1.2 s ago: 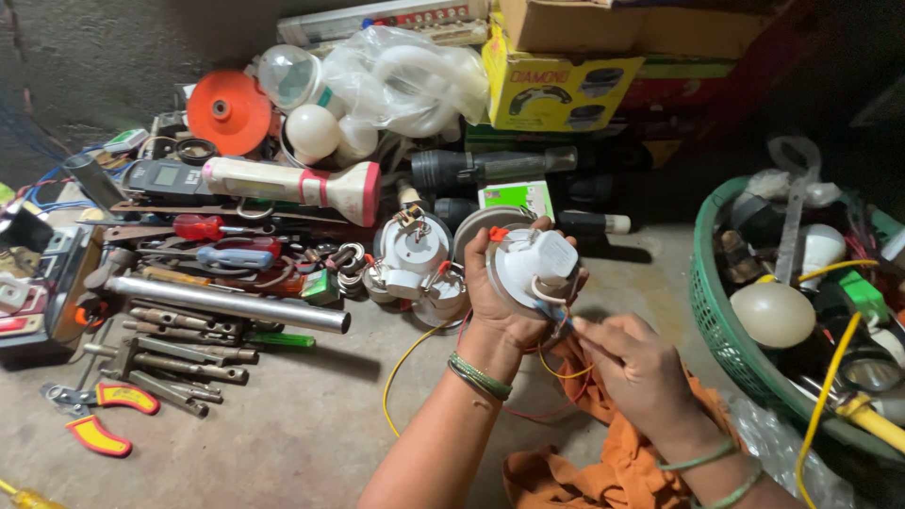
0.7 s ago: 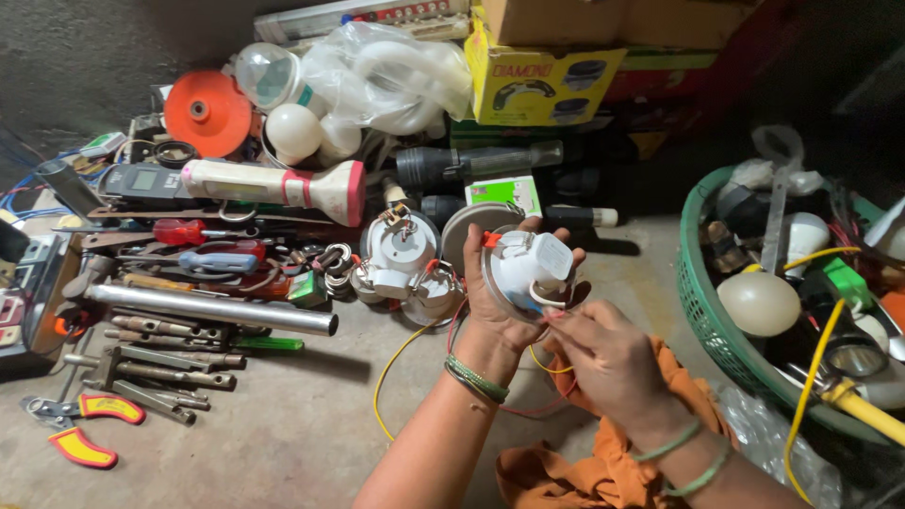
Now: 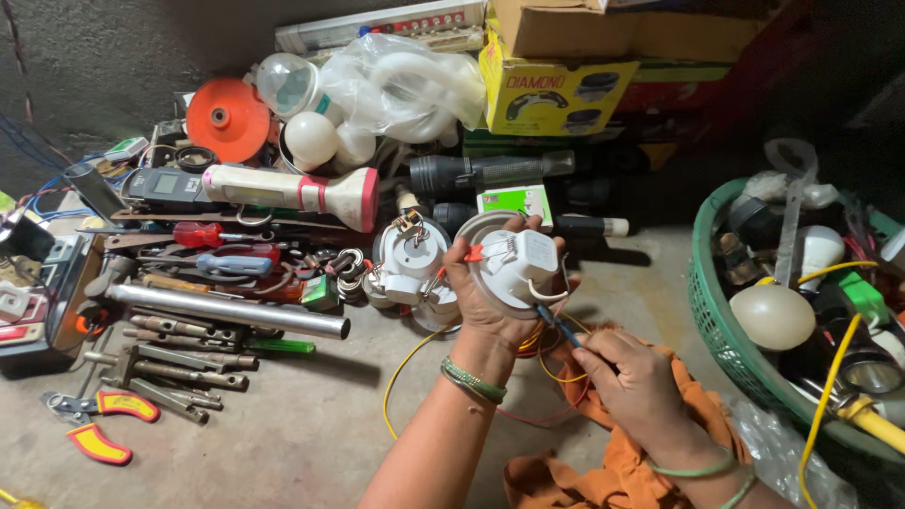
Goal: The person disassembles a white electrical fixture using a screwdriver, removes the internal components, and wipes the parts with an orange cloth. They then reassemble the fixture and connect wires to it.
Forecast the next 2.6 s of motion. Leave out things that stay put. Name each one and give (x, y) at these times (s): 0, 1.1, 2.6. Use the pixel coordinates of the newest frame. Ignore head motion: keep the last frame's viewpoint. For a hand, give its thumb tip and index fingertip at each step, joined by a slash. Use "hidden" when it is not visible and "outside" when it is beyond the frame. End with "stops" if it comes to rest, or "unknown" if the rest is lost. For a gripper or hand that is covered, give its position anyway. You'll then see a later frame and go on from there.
left hand: (454, 237)/(519, 215) (469, 238)/(525, 220) (472, 242)/(511, 212)
right hand: (574, 345)/(576, 332) (555, 340)/(568, 334) (551, 335)/(560, 328)

